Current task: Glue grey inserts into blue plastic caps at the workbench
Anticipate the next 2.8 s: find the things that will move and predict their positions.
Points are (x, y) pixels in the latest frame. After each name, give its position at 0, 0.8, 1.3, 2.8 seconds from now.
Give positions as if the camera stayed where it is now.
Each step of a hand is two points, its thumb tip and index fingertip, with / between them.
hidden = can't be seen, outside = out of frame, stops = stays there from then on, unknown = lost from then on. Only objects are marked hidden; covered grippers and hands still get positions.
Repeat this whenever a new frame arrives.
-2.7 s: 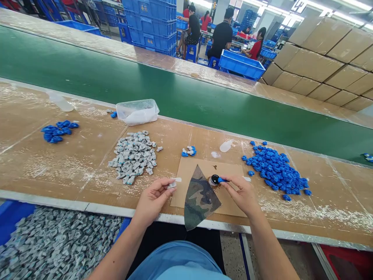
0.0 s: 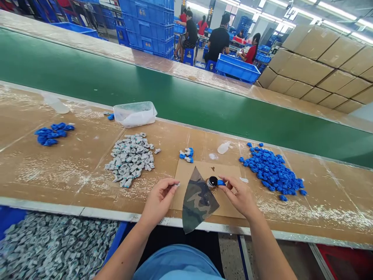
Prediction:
blue plastic cap: (221, 183) (219, 182) (208, 198) hidden
small grey insert: (177, 184) (190, 191) (201, 198) hidden
left hand: (176, 186)/(179, 183) (191, 194)/(192, 187) (204, 201)/(204, 191) (149, 172)/(154, 167)
right hand: (222, 184)/(217, 178) (221, 185)/(216, 181) (209, 200)/(204, 196) (270, 191)/(272, 190)

